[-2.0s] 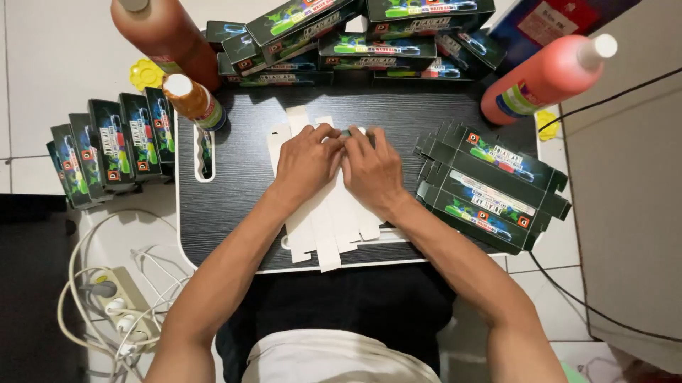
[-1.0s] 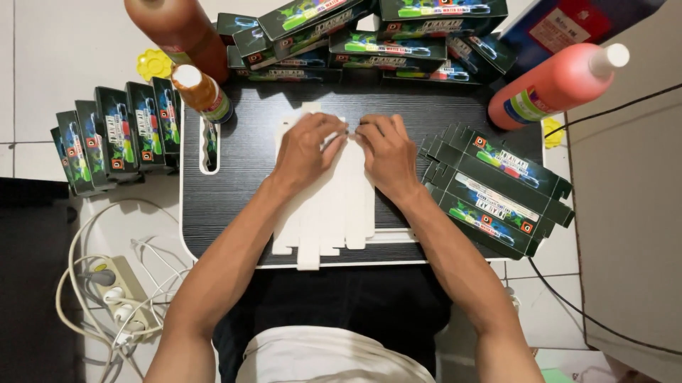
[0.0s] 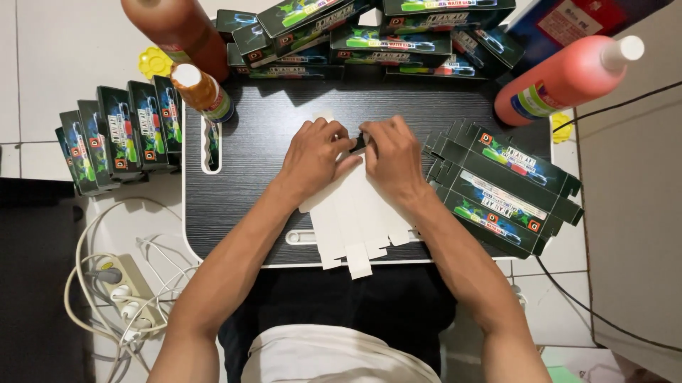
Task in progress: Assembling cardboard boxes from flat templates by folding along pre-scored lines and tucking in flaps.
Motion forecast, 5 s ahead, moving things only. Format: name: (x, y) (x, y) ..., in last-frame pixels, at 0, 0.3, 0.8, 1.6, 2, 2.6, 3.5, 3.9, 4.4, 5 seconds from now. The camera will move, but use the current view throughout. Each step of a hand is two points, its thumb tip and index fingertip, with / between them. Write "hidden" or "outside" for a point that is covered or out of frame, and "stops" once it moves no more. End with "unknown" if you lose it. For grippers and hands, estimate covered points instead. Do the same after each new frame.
left hand: (359, 153)/(350, 147) (356, 153)/(347, 151) (352, 150)/(346, 149) (352, 151)/(339, 155) (354, 150)/(353, 133) (341, 131)/(330, 97) (335, 142)/(341, 135) (347, 169)/(340, 146) (341, 166)/(335, 147) (342, 162)/(332, 144)
right hand: (370, 137)/(361, 131) (361, 148)/(352, 141) (358, 149)/(358, 146) (369, 144)/(361, 138) (375, 142)/(368, 137) (347, 156)/(348, 138) (356, 148)/(361, 127) (351, 148)/(345, 136) stops

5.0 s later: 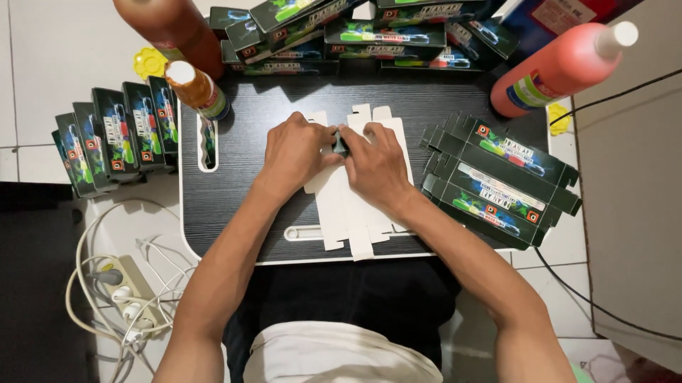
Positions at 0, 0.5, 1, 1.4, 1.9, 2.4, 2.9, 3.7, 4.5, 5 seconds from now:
flat printed cardboard box template: (354, 189) (349, 186) (351, 186) (352, 189) (354, 190) (352, 190) (357, 187) (377, 165) (359, 171) (358, 169)
left hand: (338, 159)/(328, 142) (321, 123)/(315, 98) (311, 130)/(318, 112) (325, 152)/(323, 139) (330, 152)/(315, 158) (326, 156)/(315, 144) (324, 123)/(316, 122) (330, 120)/(328, 103) (319, 123)/(322, 112) (331, 137)/(322, 134)
right hand: (351, 147)/(340, 129) (355, 152)/(351, 147) (334, 161)/(335, 145) (336, 160)/(333, 138) (340, 161)/(322, 135) (335, 158)/(334, 144) (349, 147)/(355, 133) (410, 136)/(391, 108) (382, 142)/(394, 120) (361, 142)/(361, 128)

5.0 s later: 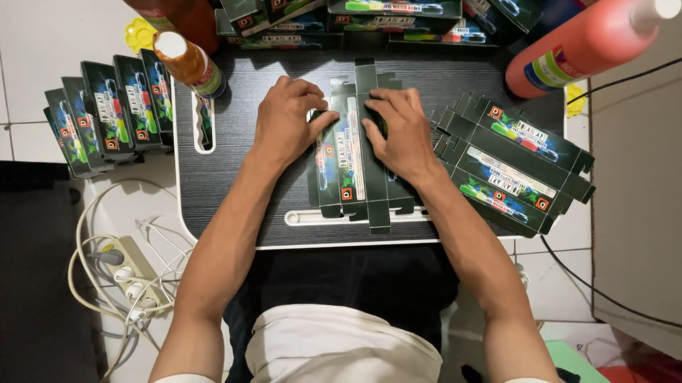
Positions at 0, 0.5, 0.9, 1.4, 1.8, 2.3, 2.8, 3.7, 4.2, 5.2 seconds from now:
flat printed cardboard box template: (362, 149) (364, 147) (364, 148) (364, 150) (366, 155) (362, 156) (365, 157) (361, 156) (364, 163) (358, 163)
left hand: (334, 114)/(324, 110) (337, 119)/(324, 115) (330, 104)/(327, 100) (332, 105)/(328, 77) (342, 125)/(339, 115) (347, 124)/(340, 119) (343, 110)/(338, 106) (338, 111)/(331, 109) (341, 113)/(337, 106) (343, 117)/(341, 114)
right hand: (366, 119)/(367, 104) (365, 117)/(367, 103) (366, 116)/(366, 103) (360, 120)/(365, 104) (350, 131)/(349, 94) (357, 126)/(353, 95) (371, 113)/(373, 90) (361, 120)/(372, 87) (360, 127)/(359, 102) (367, 127)/(356, 116)

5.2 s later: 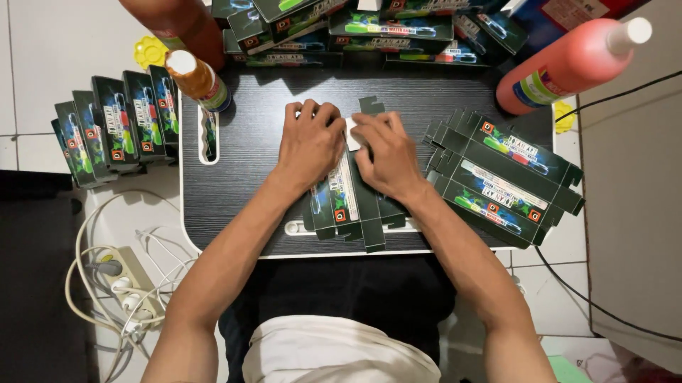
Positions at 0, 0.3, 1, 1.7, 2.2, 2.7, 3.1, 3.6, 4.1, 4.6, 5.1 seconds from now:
flat printed cardboard box template: (355, 177) (355, 176) (351, 176) (349, 183) (349, 183) (349, 183) (343, 177) (345, 177) (343, 179) (342, 181) (337, 183)
left hand: (341, 133)/(338, 131) (340, 131)/(336, 130) (348, 154)/(349, 130) (348, 127)/(346, 123) (353, 124)/(345, 115) (346, 122)/(346, 118) (335, 108)/(339, 102) (333, 105)/(335, 84) (337, 112)/(343, 89) (351, 123)/(354, 119) (353, 131)/(357, 129)
right hand: (363, 143)/(352, 132) (366, 140)/(352, 126) (371, 131)/(359, 120) (356, 139)/(355, 114) (356, 141)/(355, 117) (354, 139)/(354, 120) (366, 124)/(384, 89) (369, 127)/(370, 108) (372, 126)/(369, 100) (377, 126)/(372, 116) (372, 126)/(380, 109)

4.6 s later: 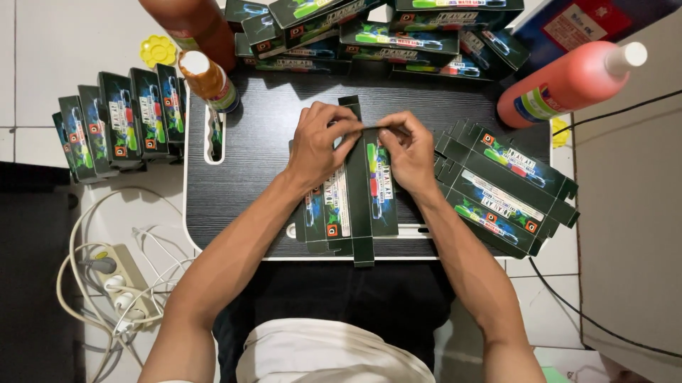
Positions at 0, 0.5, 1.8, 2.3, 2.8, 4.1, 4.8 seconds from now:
flat printed cardboard box template: (346, 187) (341, 188) (345, 187) (393, 113) (372, 153) (354, 188) (344, 195)
left hand: (358, 130)/(362, 127) (360, 138)/(364, 136) (358, 122)/(356, 112) (344, 130)/(337, 112) (327, 104)/(328, 97) (353, 120)/(356, 115) (353, 130)/(344, 130)
right hand: (382, 134)/(378, 123) (378, 133)/(386, 117) (374, 137)/(376, 124) (450, 125)/(464, 119) (491, 108)/(460, 135) (375, 150)/(373, 138) (366, 150)/(367, 134)

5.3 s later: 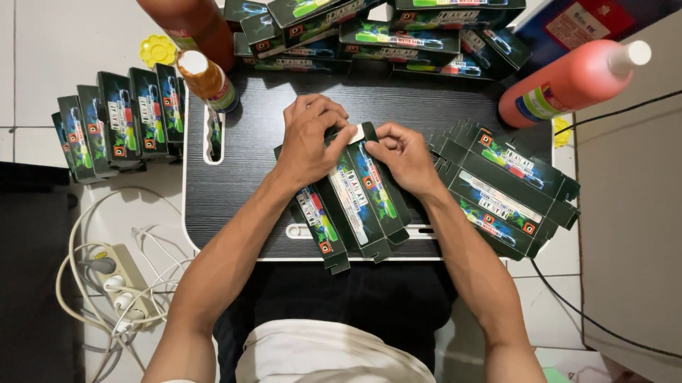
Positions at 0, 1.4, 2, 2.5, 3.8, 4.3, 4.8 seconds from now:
flat printed cardboard box template: (342, 198) (346, 185) (349, 194) (352, 200) (356, 191) (356, 188) (361, 179)
left hand: (356, 128)/(346, 135) (336, 143)/(331, 91) (350, 137)/(343, 131) (359, 146)/(350, 141) (367, 169)/(362, 130) (348, 121)/(331, 93) (343, 126)/(335, 114)
right hand: (366, 145)/(368, 142) (381, 134)/(383, 123) (366, 143)/(380, 135) (372, 136)/(378, 127) (378, 135)/(387, 121) (373, 136)/(381, 126) (385, 127)/(392, 119)

